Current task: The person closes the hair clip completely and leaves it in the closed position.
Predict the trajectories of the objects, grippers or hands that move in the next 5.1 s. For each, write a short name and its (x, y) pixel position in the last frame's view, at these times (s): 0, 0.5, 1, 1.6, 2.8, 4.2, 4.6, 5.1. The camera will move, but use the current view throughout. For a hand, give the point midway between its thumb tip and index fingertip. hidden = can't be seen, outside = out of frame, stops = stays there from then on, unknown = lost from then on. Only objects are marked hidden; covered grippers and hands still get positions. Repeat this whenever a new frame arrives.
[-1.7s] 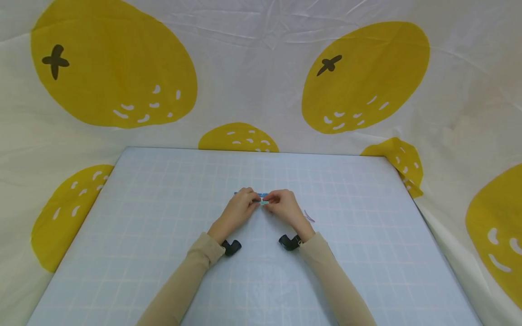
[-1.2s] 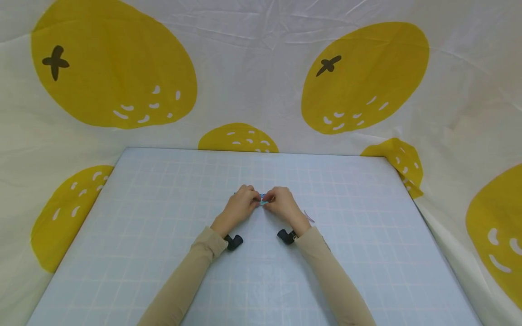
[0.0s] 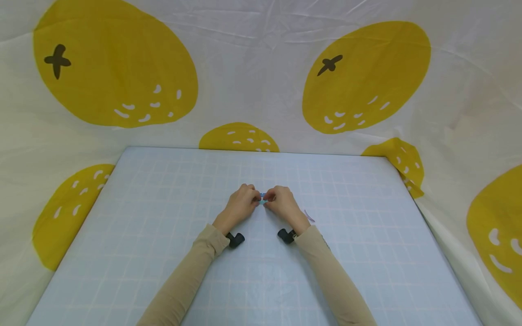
pink hair clip: (309, 216) (309, 216) hidden hidden (309, 216) (306, 221) (300, 223) (292, 224)
left hand: (258, 203) (258, 203) (262, 202) (281, 207) (308, 215) (304, 225) (299, 226) (289, 226)
right hand: (263, 203) (263, 203) (267, 200) (286, 198) (311, 216) (309, 224) (303, 226) (293, 227)

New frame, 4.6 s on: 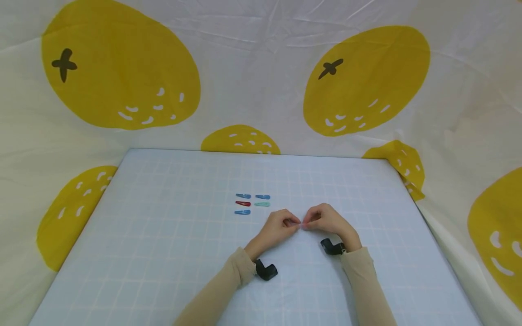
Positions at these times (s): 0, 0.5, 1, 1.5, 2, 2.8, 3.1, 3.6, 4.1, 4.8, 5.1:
pink hair clip: (301, 225) (293, 225) (284, 226) (273, 226) (262, 228) (261, 229) (261, 229) (259, 229) (260, 226) (261, 225) (262, 222)
left hand: (300, 227) (290, 227) (282, 227) (270, 229) (259, 231) (258, 234) (258, 233) (252, 230) (255, 229) stops
right hand: (304, 227) (294, 228) (285, 228) (275, 228) (264, 230) (263, 235) (263, 234) (261, 235) (262, 231) (262, 226) (263, 222)

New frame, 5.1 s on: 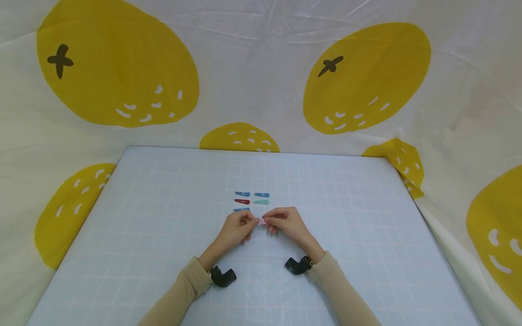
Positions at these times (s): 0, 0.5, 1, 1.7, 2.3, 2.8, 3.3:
pink hair clip: (261, 220) (260, 217) (261, 212) stops
left hand: (256, 225) (259, 220) (259, 215) stops
right hand: (262, 220) (264, 217) (265, 213) (264, 208) (263, 212) stops

